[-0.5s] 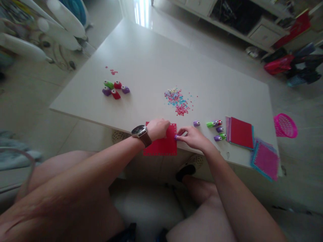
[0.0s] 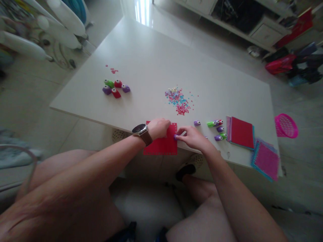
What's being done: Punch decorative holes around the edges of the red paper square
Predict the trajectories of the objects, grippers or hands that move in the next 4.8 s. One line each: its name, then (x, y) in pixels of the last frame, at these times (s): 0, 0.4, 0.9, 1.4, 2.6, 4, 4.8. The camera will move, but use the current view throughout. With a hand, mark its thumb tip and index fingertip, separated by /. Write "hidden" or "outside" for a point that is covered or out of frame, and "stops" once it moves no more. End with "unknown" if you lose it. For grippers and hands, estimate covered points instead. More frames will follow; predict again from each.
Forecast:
purple craft punch: (177, 136) (178, 136) (177, 136) (183, 134) hidden (188, 131) (153, 110)
left hand: (166, 135)/(166, 131) (179, 138)/(167, 133) (177, 136)/(169, 129) unknown
right hand: (175, 137)/(176, 137) (175, 138)/(178, 136) (173, 137)/(177, 134) (181, 135)/(183, 132) (189, 130)/(183, 121) (191, 132)/(187, 129) (174, 136)/(172, 134)

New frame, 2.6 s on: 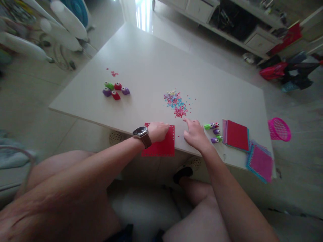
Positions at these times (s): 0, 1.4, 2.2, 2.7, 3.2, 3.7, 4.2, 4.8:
purple craft punch: hidden (185, 133) (152, 112) (140, 104) (127, 96) stops
left hand: (163, 135)/(165, 132) (166, 131)/(168, 131) (149, 112)/(152, 114) (152, 113)/(155, 109) (159, 118)/(161, 113) (161, 132)/(165, 123) (159, 128)/(164, 121) (158, 128)/(162, 122)
right hand: (187, 132)/(181, 123) (189, 134)/(185, 131) (172, 137)/(170, 136) (154, 159)/(153, 158) (156, 160)/(154, 158) (156, 162)/(153, 159) (157, 160)/(155, 160) (168, 146)/(167, 145)

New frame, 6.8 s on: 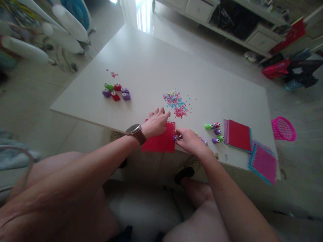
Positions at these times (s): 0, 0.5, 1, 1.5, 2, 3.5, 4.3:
purple craft punch: (178, 138) (177, 138) (175, 138) (176, 137) (180, 136) (187, 136) (145, 110)
left hand: (163, 127)/(168, 120) (165, 137)/(165, 133) (166, 136)/(165, 133) (177, 138)/(166, 134) (165, 140)/(166, 132) (164, 139)/(166, 133) (141, 112)/(146, 112)
right hand: (177, 139)/(174, 138) (175, 138)/(174, 139) (173, 139)/(172, 138) (172, 139)/(175, 135) (179, 136)/(180, 133) (191, 135)/(186, 132) (170, 138)/(167, 136)

